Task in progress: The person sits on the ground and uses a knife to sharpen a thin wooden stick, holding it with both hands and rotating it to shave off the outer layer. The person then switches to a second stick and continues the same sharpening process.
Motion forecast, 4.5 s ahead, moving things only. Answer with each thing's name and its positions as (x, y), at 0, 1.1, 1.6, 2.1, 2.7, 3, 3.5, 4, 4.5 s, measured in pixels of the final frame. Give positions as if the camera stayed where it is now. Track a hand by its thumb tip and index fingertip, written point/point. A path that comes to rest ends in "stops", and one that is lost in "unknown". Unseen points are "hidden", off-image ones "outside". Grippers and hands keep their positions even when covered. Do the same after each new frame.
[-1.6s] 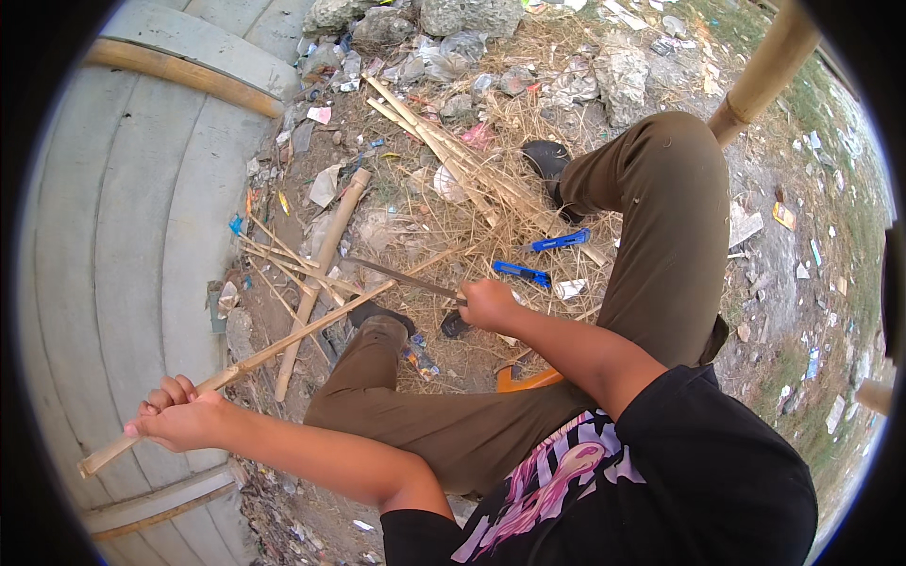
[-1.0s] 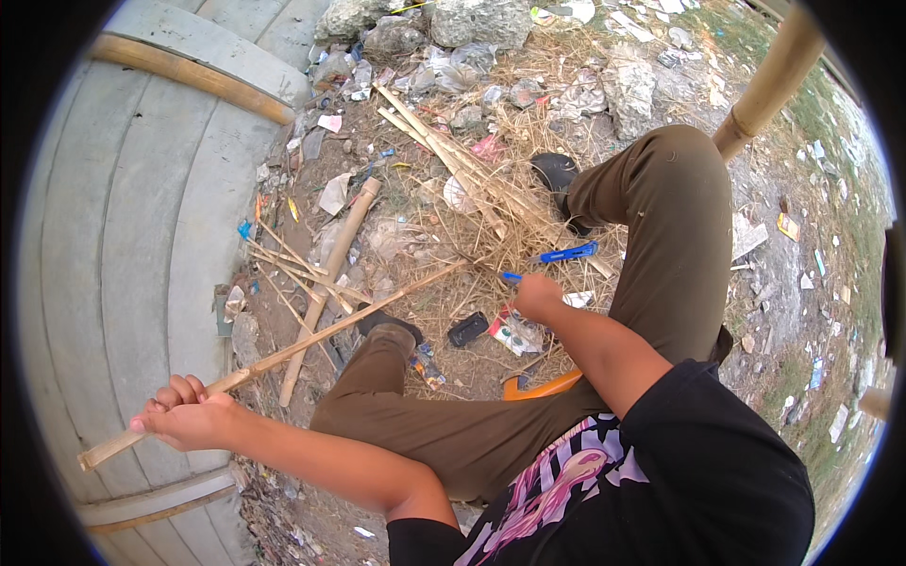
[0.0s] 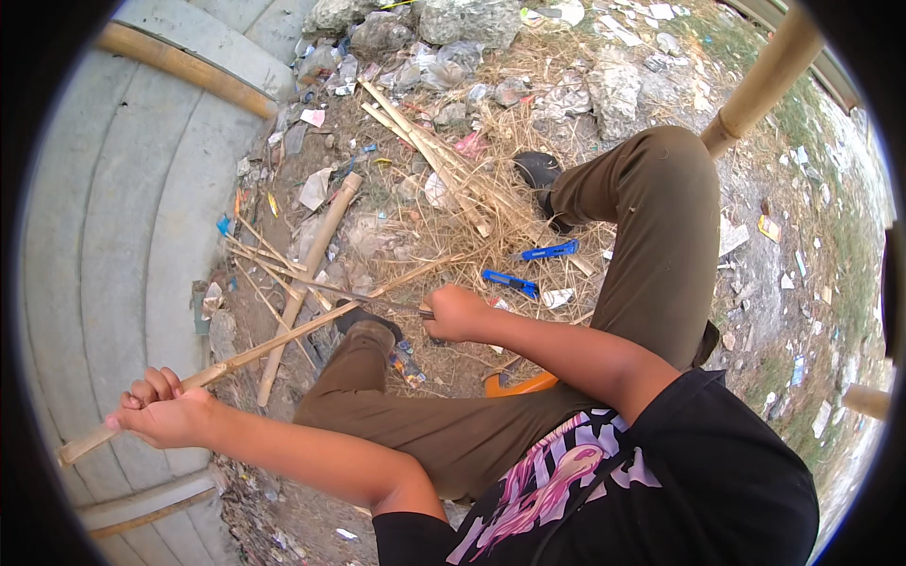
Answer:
long thin bamboo strip: (280, 340) (266, 491) (359, 382) (257, 203) (66, 317) (39, 300) (101, 373) (255, 275) (266, 283)
machete with wooden handle: (371, 300) (480, 256) (440, 175) outside hidden hidden hidden (433, 226) (419, 242)
right hand: (434, 321)/(440, 315) (529, 257)/(539, 256) (419, 227)/(421, 233) outside unknown

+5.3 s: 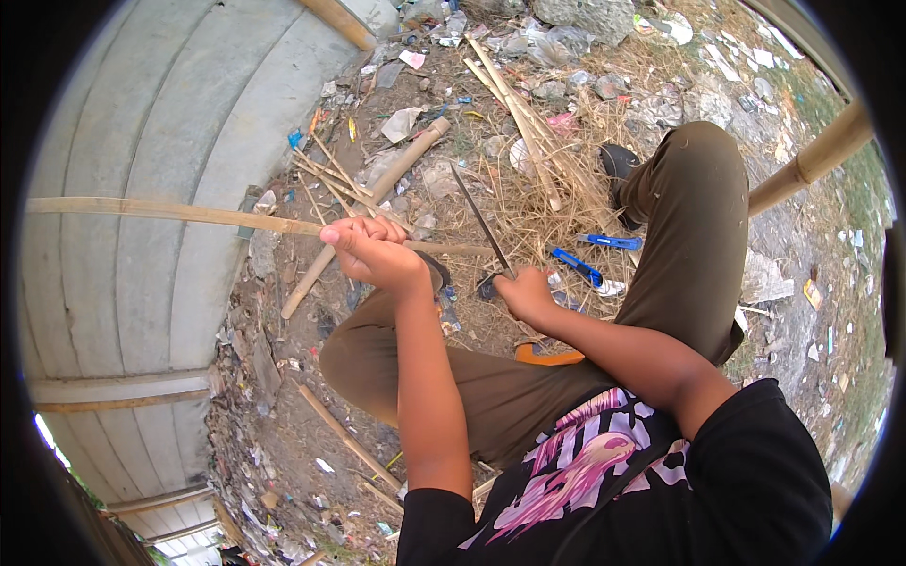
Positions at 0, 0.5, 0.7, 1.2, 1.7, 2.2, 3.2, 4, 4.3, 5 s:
long thin bamboo strip: (311, 229) (295, 258) (290, 272) (292, 265) (303, 244) (308, 231) (312, 229) (278, 223) (278, 219) (273, 182)
machete with wooden handle: (487, 233) (488, 201) (452, 220) (451, 208) (437, 177) (466, 228) (453, 223) (468, 244) (450, 161) (489, 225)
left hand: (315, 237)/(362, 244) (296, 263)/(343, 265) (292, 278)/(338, 277) (295, 268)/(340, 268) (310, 243)/(357, 250) (318, 229)/(362, 236) (320, 229)/(362, 236) (226, 247)/(276, 203) (234, 235)/(296, 223) (252, 185)/(310, 198)
right hand: (499, 279)/(504, 292) (474, 279)/(487, 294) (476, 277)/(493, 293) (476, 274)/(485, 284) (472, 267)/(489, 281) (489, 286)/(505, 301) (489, 278)/(503, 288) (499, 285)/(512, 289) (484, 250)/(496, 262) (499, 273)/(513, 286)

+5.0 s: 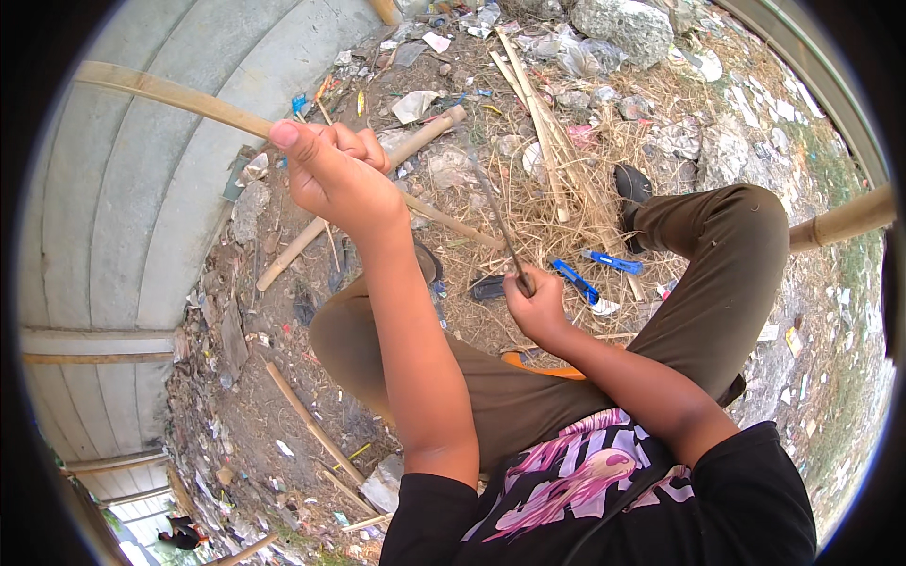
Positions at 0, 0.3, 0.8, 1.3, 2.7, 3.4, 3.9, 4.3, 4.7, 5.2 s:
long thin bamboo strip: (290, 137) (293, 123) (311, 109) (300, 115) (279, 132) (271, 135) (271, 147) (259, 160) (261, 160) (285, 155)
machete with wooden handle: (503, 226) (471, 222) (511, 268) (557, 152) (517, 234) (540, 256) (520, 248) (529, 275) (536, 256) (481, 256)
left hand: (266, 134)/(328, 164) (272, 118)/(330, 153) (291, 101)/(350, 141) (281, 111)/(342, 145) (263, 129)/(324, 156) (252, 138)/(313, 159) (249, 147)/(312, 172) (243, 156)/(304, 169) (228, 152)/(272, 146) (267, 145)/(309, 160)
right hand: (506, 278)/(518, 294) (501, 283)/(521, 298) (516, 293)/(528, 301) (507, 247)/(524, 273) (509, 259)/(521, 274) (526, 266)/(537, 275) (521, 269)/(533, 278) (545, 315)/(553, 319) (535, 283)/(550, 282) (494, 307)/(500, 316)

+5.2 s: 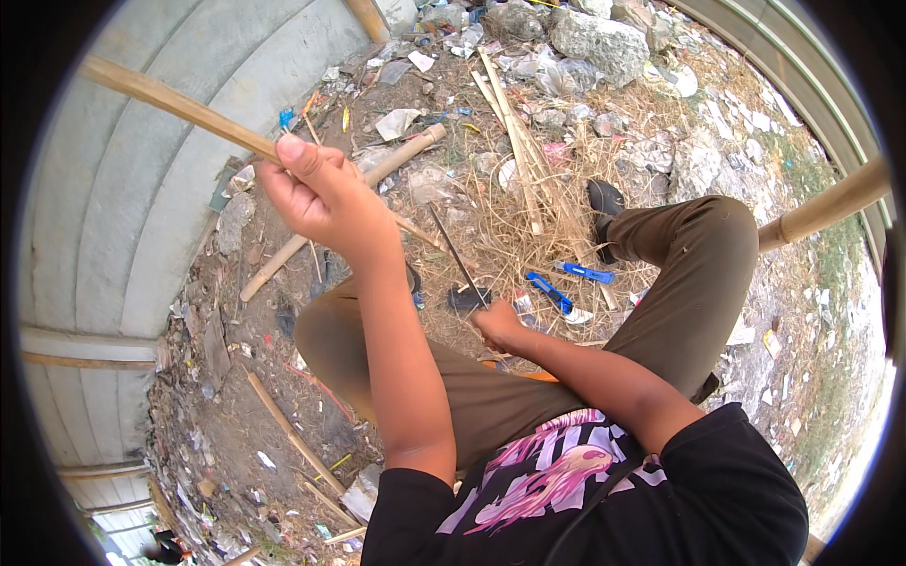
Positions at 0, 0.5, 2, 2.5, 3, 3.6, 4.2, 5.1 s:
long thin bamboo strip: (286, 156) (285, 170) (271, 198) (266, 217) (272, 184) (267, 193) (276, 181) (279, 186)
machete with wooden handle: (460, 265) (479, 215) (459, 251) (461, 254) (470, 269) (451, 177) (479, 208) (430, 194)
left hand: (272, 145)/(307, 162) (265, 162)/(312, 175) (232, 199)/(294, 208) (229, 215)/(290, 222) (245, 178)/(300, 193) (241, 187)/(298, 207) (253, 180)/(308, 201) (255, 175)/(308, 197)
right hand: (473, 314)/(479, 323) (477, 279)/(485, 291) (472, 293)/(482, 304) (474, 299)/(485, 312) (480, 298)/(491, 306) (479, 269)/(488, 283) (478, 283)/(484, 288) (470, 264)/(486, 278)

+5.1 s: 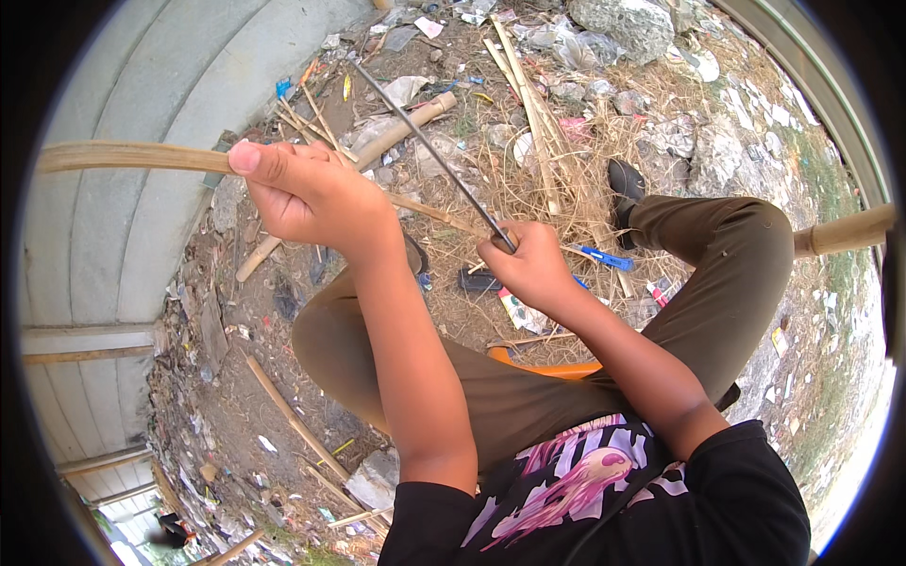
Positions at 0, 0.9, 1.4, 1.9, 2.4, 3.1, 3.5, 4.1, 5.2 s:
long thin bamboo strip: (266, 166) (266, 148) (254, 161) (251, 156) (250, 157) (244, 176) (245, 164) (198, 273) (236, 187)
machete with wooden handle: (446, 170) (511, 258) (513, 268) (526, 288) (520, 283) (514, 267) (514, 254) (525, 283) (491, 177)
left hand: (233, 154)/(303, 178) (244, 143)/(310, 166) (227, 155)/(293, 172) (212, 156)/(282, 174) (214, 153)/(282, 171) (210, 166)/(276, 183) (211, 162)/(278, 183) (65, 341)/(160, 301) (192, 194)/(267, 202)
right hand: (489, 249)/(507, 266) (519, 295)/(530, 305) (514, 298)/(528, 308) (525, 305)/(531, 313) (519, 291)/(531, 302) (529, 306)/(534, 311) (513, 279)/(521, 287) (525, 297)/(537, 297) (503, 227)/(515, 238)

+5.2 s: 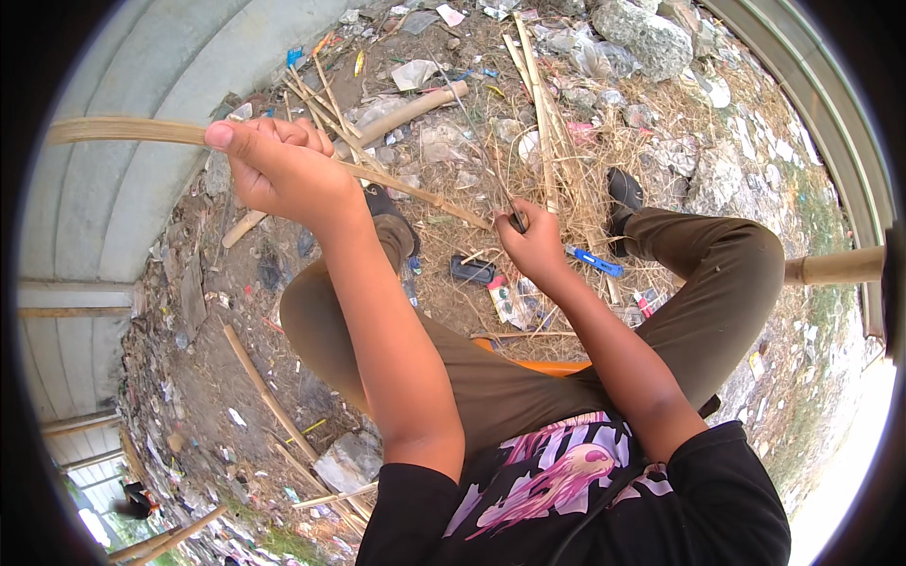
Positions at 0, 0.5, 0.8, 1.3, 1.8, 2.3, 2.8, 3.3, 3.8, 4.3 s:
long thin bamboo strip: (248, 141) (214, 248) (211, 261) (285, 246) (463, 259) (524, 215) (590, 232) (520, 234) (509, 236) (501, 241)
machete with wooden handle: (493, 170) (515, 216) stops
blue utility knife: (558, 275) (558, 275) (549, 269) (552, 246) (695, 239) (755, 147) (793, 157) (738, 135) (635, 246) (596, 275)
left hand: (201, 141)/(276, 163) (87, 316)/(148, 253) (90, 350)/(135, 283) (120, 363)/(146, 322) (221, 426)/(243, 405) outside/(489, 558) (583, 241)/(613, 252) (509, 225)/(532, 246) (501, 227)/(517, 253) (499, 241)/(505, 278)
right hand: (500, 220)/(511, 232) (560, 237)/(567, 244) (552, 279)/(564, 272) (539, 250)/(556, 259) (618, 144)/(598, 135) (645, 40)/(666, 77) (632, 47)/(656, 83) (622, 120)/(622, 133) (543, 211)/(558, 207) (531, 248)/(549, 229)

